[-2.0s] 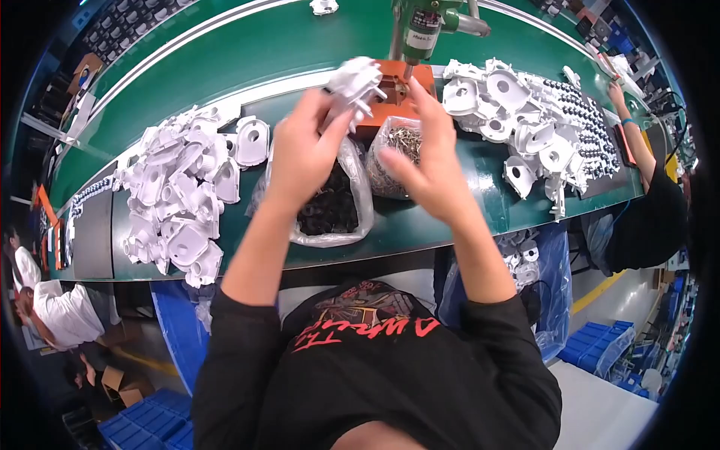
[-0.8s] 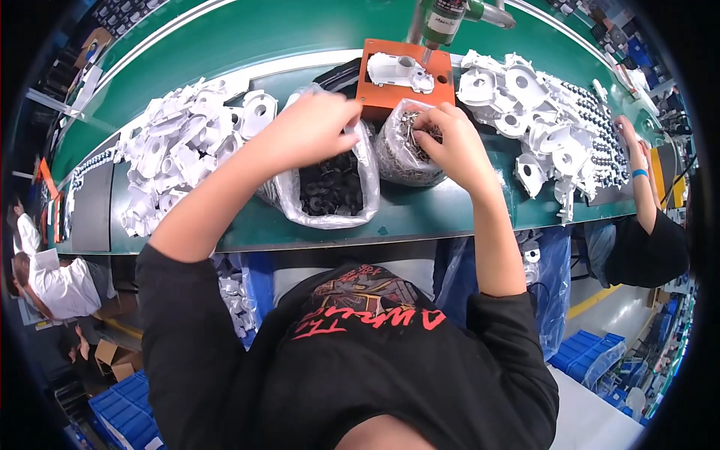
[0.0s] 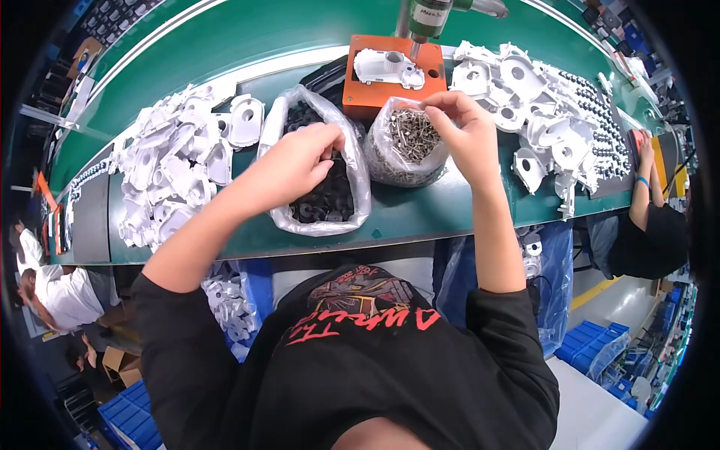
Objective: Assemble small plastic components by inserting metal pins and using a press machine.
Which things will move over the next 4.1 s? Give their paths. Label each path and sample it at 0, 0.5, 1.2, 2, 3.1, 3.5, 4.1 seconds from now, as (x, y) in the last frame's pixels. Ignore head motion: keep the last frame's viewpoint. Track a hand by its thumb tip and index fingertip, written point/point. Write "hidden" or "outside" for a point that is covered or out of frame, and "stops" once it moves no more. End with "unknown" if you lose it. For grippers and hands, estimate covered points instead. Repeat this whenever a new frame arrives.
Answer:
white plastic housing assembly: (388, 69) (388, 69) (388, 69) (384, 67) (379, 62) (375, 62) (385, 66)
metal pin: (422, 106) (446, 84) (416, 62) (417, 64) hidden hidden hidden
left hand: (329, 163)/(333, 149) (409, 39)/(406, 40) (406, 62)/(404, 58) (391, 99)/(385, 83) (400, 101)/(390, 82) (400, 101)/(392, 79) (398, 67)/(398, 48)
right hand: (429, 109)/(427, 103) (450, 82)/(450, 77) (419, 61)/(420, 58) (419, 64)/(421, 63) unknown

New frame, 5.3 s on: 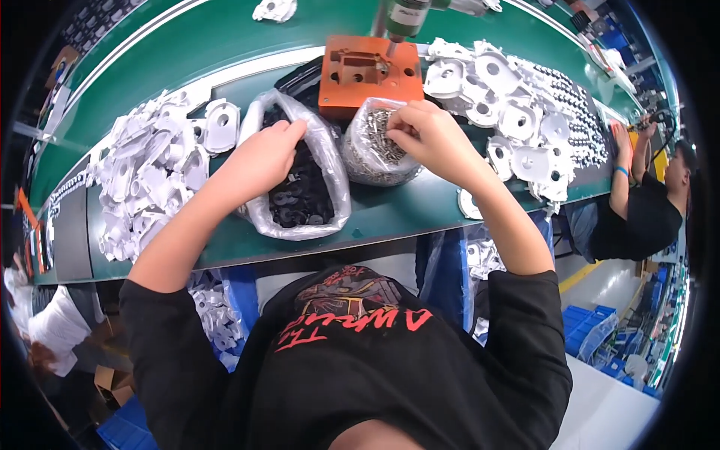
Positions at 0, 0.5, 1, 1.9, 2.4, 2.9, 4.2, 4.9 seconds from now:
white plastic plate with pegs: (469, 204) (469, 204) (458, 203) (439, 200) (386, 231) (327, 176) (311, 162) (376, 70)
white plastic cover with collar: hidden hidden hidden hidden (209, 132) (300, 170) (265, 141) (370, 62)
left hand: (287, 152)/(294, 134) (200, 184)/(199, 155) (170, 182)/(162, 161) (189, 144)/(188, 141) (203, 119)/(198, 108) (291, 187)/(283, 154) (277, 173)/(273, 150) (359, 76)/(362, 70)
right hand: (396, 133)/(397, 124) (485, 227)/(488, 196) (474, 221)/(480, 188) (456, 216)/(458, 162) (419, 235)/(404, 177) (332, 209)/(334, 140) (312, 211)/(341, 138) (392, 123)/(396, 116)

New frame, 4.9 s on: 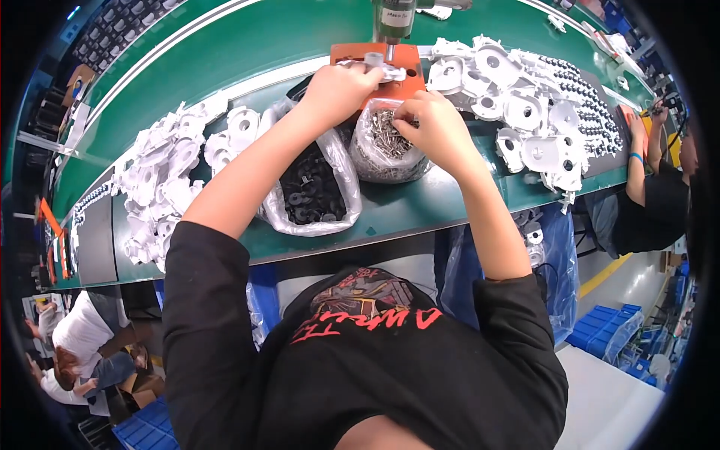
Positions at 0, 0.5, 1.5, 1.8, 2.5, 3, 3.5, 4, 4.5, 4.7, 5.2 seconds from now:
small black plastic piece: hidden hidden hidden hidden (331, 157) (393, 60) (385, 70) stops
metal pin: hidden (390, 116) (426, 113) (425, 119) (434, 116) (435, 81) (392, 65) (394, 67) (393, 67) (395, 71) hidden
left hand: (365, 80)/(368, 74) (361, 87)/(362, 82) (327, 188)/(324, 180) (331, 197)/(324, 190) (326, 154)/(319, 149) (385, 52)/(384, 50) (382, 58)/(371, 54) (365, 90)/(362, 84) (366, 89)/(364, 85) (369, 90)/(366, 84) (368, 93)/(362, 89)
right hand: (400, 122)/(403, 115) (396, 119)/(399, 113) (433, 117)/(433, 112) (431, 123)/(430, 118) (442, 122)/(442, 117) (443, 81)/(442, 79) (396, 63)/(397, 62) (394, 64)/(398, 64) (391, 66)/(396, 65) (394, 75)/(403, 62) outside

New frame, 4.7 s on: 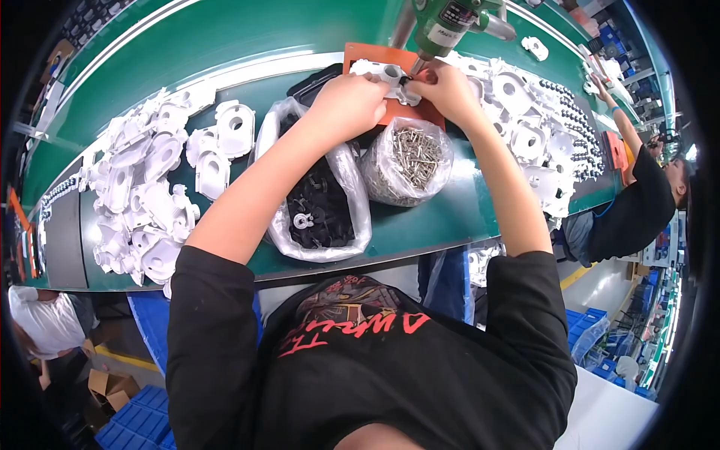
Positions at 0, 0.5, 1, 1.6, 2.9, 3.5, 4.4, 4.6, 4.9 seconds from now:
press lever with red knob: (503, 10) outside (559, 26) (520, 16) (512, 14) (512, 14) (512, 14) (512, 14) hidden
white plastic plate with pegs: (387, 84) (388, 82) (375, 80) (398, 85) hidden outside stops
white plastic cover with collar: (384, 77) (383, 75) (371, 73) (396, 77) hidden outside stops
white plastic plate with pegs: (508, 173) (508, 173) (508, 173) (508, 173) (499, 171) (541, 204) (384, 182) (386, 154) (398, 88)
white plastic cover with collar: (212, 175) (212, 175) (212, 175) (212, 175) hidden (310, 181) (358, 182) (364, 130) (391, 80)
left hand: (381, 100)/(377, 93) (379, 103)/(372, 97) (386, 106)/(384, 99) (394, 80)/(392, 62) (195, 154)/(194, 133) (297, 162)/(285, 122) (352, 190)/(337, 149) (368, 197)/(355, 179) (370, 95)/(371, 84)
right hand: (407, 87)/(417, 73) outside (597, 68)/(566, 66) outside (516, 166)/(514, 141) (557, 183)/(536, 179) (401, 166)/(384, 142) (404, 153)/(403, 122) (424, 145)/(424, 127)

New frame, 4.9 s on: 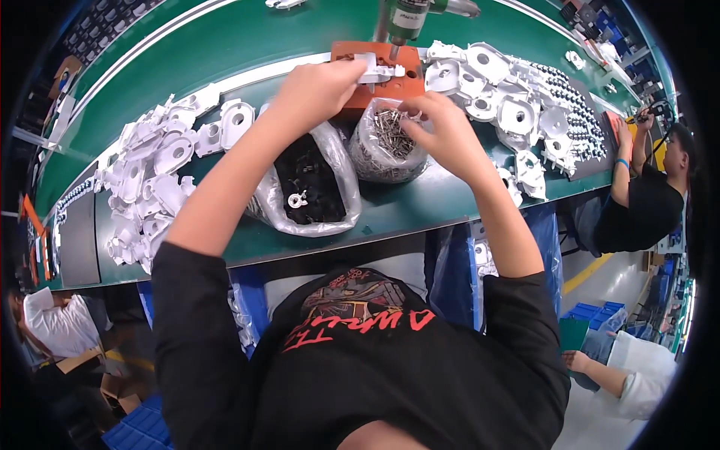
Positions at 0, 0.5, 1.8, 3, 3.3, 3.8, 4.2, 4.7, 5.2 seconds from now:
small black plastic piece: hidden hidden hidden (291, 132) hidden hidden hidden (393, 66) (394, 69)
metal pin: hidden hidden (403, 126) (405, 108) (405, 106) (403, 111) stops
left hand: (352, 81)/(353, 71) (361, 77)/(368, 72) (284, 193)/(284, 171) (284, 130)/(274, 127) (354, 52)/(343, 44) (390, 49)/(396, 39) (393, 48)/(395, 38) (385, 62)/(386, 60) (389, 61)/(387, 55)
right hand: (407, 122)/(406, 106) (404, 130)/(403, 120) (410, 129)/(410, 120) (414, 109)/(410, 107) (413, 110)/(407, 106) (410, 116)/(406, 112) stops

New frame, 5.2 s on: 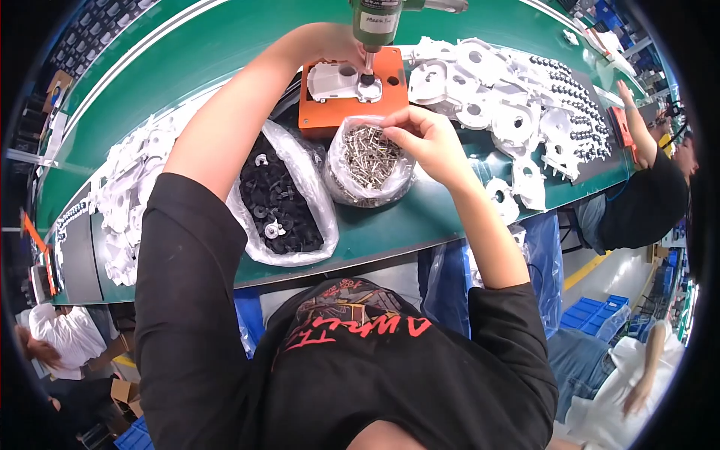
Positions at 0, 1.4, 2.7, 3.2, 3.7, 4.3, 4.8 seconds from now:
press lever with red knob: hidden outside outside outside (450, 60) outside outside
white plastic plate with pegs: (343, 83) (346, 82) (351, 78) (345, 81) (331, 86) (334, 77) (329, 74)
white plastic cover with collar: (339, 79) (339, 75) (344, 72) (338, 75) (324, 79) (327, 70) (324, 54)
small black plastic piece: (368, 79) (351, 82) (351, 82) (351, 82) (351, 82) (349, 78) hidden
metal pin: (380, 126) (374, 74) hidden hidden hidden hidden hidden
left hand: (366, 66)/(364, 60) (358, 113)/(355, 92) (359, 102)/(360, 91) (353, 103)/(354, 90) (334, 110)/(333, 97) (334, 86)/(312, 54) (336, 62)/(306, 37)
right hand: (387, 132)/(383, 127) (380, 76)/(380, 71) outside unknown

